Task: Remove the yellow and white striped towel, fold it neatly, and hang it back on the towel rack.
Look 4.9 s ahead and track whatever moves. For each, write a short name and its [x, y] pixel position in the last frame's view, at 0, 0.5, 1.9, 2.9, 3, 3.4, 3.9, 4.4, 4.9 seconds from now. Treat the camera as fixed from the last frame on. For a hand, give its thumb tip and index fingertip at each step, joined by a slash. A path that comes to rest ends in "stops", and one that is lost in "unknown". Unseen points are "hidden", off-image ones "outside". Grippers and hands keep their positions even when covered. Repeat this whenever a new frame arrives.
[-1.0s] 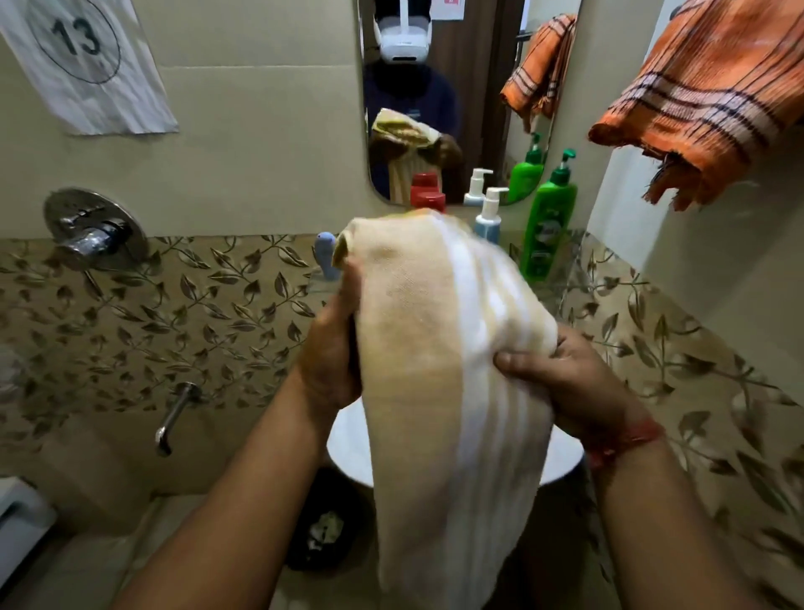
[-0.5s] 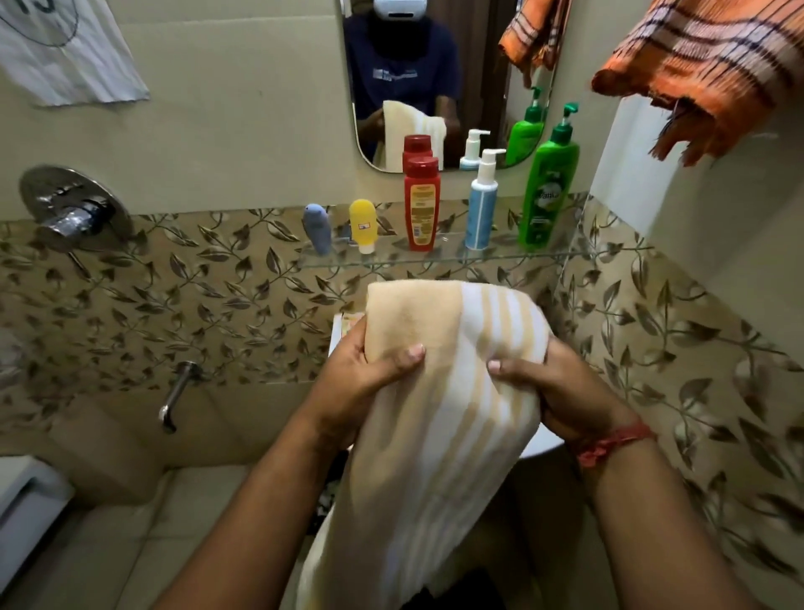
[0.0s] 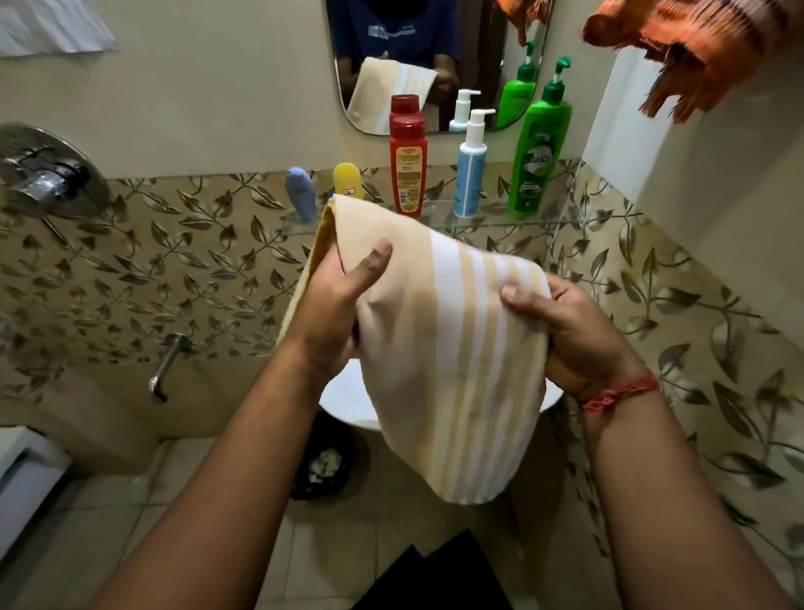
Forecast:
yellow and white striped towel: [440, 346] [465, 349] [735, 192] outside outside outside outside outside outside
left hand: [387, 244]/[391, 229] [467, 278]/[445, 240] outside unknown
right hand: [498, 291]/[486, 275] [522, 276]/[508, 257] outside outside outside outside outside unknown

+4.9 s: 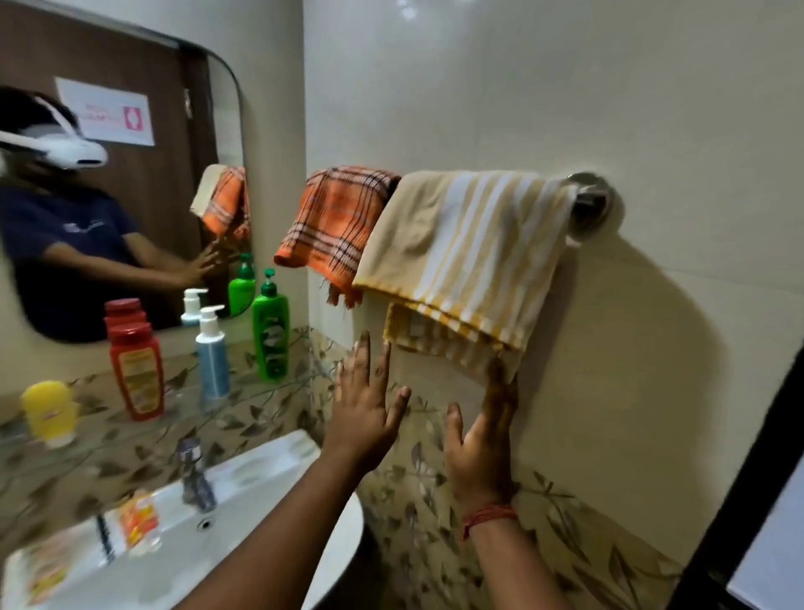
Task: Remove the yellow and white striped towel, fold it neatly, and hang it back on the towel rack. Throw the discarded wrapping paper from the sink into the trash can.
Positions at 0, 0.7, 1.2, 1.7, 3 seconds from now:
pale printed wrapper: [48, 569] [48, 569] [48, 569] [52, 565] outside
orange wrapper: [139, 521] [139, 521] [139, 521] [133, 519] outside
left hand: [406, 385]/[385, 338] [201, 561]/[181, 533] [103, 597]/[86, 546] outside/[70, 575] outside
right hand: [455, 402]/[501, 359] [216, 547]/[237, 497] [154, 559]/[135, 521] [155, 539]/[138, 538] outside

